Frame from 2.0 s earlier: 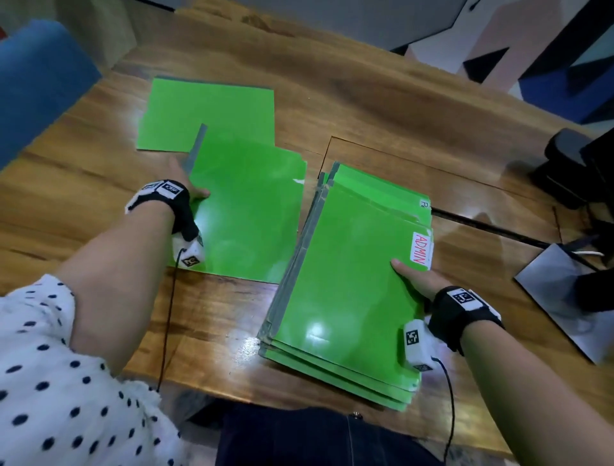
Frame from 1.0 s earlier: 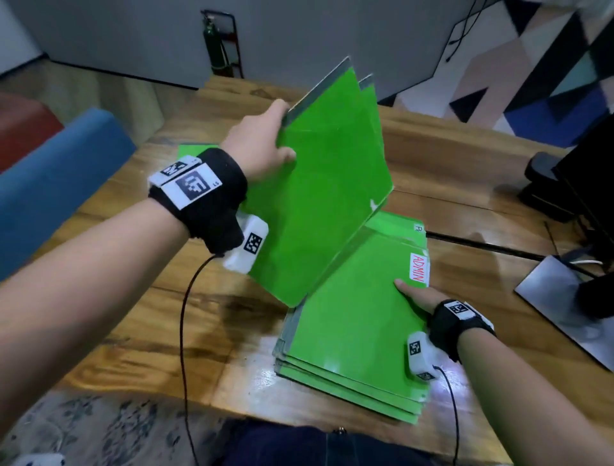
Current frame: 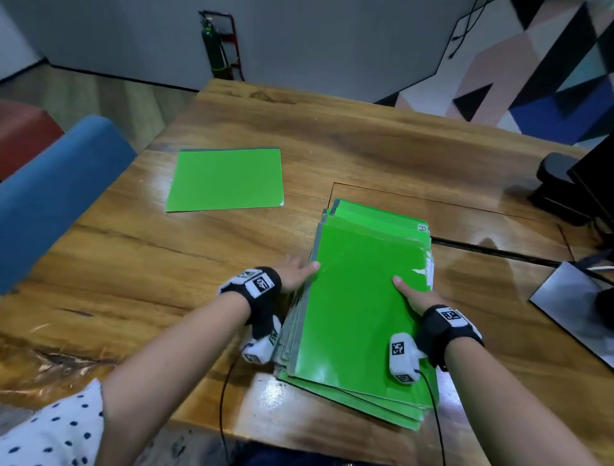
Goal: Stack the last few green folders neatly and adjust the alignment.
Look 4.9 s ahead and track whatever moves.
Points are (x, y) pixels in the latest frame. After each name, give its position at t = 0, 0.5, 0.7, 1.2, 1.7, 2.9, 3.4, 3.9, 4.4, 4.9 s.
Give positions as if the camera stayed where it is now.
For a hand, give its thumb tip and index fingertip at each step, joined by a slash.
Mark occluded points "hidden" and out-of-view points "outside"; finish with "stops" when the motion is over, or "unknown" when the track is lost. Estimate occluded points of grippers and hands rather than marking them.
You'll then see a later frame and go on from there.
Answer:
light green folder: (226, 179) (226, 179) (226, 179) (211, 275) (214, 287) (368, 308) (363, 285) (407, 242) (404, 252) (405, 255)
stack of green folders: (361, 307) (361, 307) (361, 307) (361, 307) (361, 307) (361, 307) (357, 265) (412, 188) (417, 210) (413, 213)
left hand: (316, 259)/(295, 255) (255, 222)/(234, 204) (266, 242)/(246, 237) (248, 270)/(236, 264) (209, 259)/(189, 241) (325, 283)/(298, 270) (334, 248)/(300, 257) (365, 230)/(343, 198) (369, 152)/(347, 137) (353, 149)/(356, 135)
right hand: (392, 278)/(422, 298) (386, 272)/(413, 290) (384, 272)/(414, 291) (386, 275)/(420, 291) (390, 277)/(418, 293) (400, 267)/(413, 288) (388, 247)/(426, 256) (441, 230)/(483, 219) (531, 167)/(509, 172) (535, 179)/(484, 185)

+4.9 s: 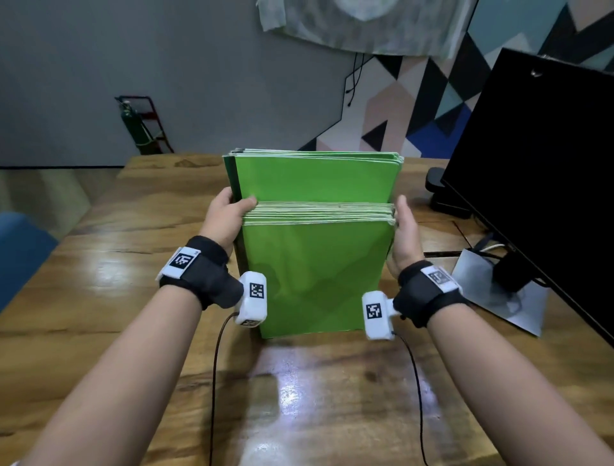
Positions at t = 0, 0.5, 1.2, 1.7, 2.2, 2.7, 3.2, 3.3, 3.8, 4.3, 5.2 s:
light green folder: (317, 277) (313, 279) (316, 277) (313, 277) (313, 276) (314, 275) (311, 278) (312, 277) (314, 266) (345, 281) (342, 283)
stack of green folders: (317, 240) (315, 241) (317, 242) (314, 240) (315, 238) (315, 236) (313, 240) (314, 233) (315, 228) (342, 275) (340, 278)
left hand: (255, 200)/(256, 188) (243, 172)/(258, 177) (253, 202)/(257, 191) (247, 209)/(251, 170) (250, 184)/(254, 187) (249, 206)/(251, 200) (250, 214)/(244, 211) (270, 248)/(247, 234) (272, 303)/(253, 271) (314, 303)/(290, 294) (314, 294)/(292, 298)
right hand: (395, 195)/(370, 206) (392, 236)/(354, 242) (378, 179)/(382, 165) (403, 116)/(389, 121) (368, 196)/(368, 192) (377, 205)/(372, 203) (359, 242)/(386, 226) (349, 282)/(369, 252) (354, 291)/(369, 271) (382, 301)/(387, 298) (383, 290)/(391, 294)

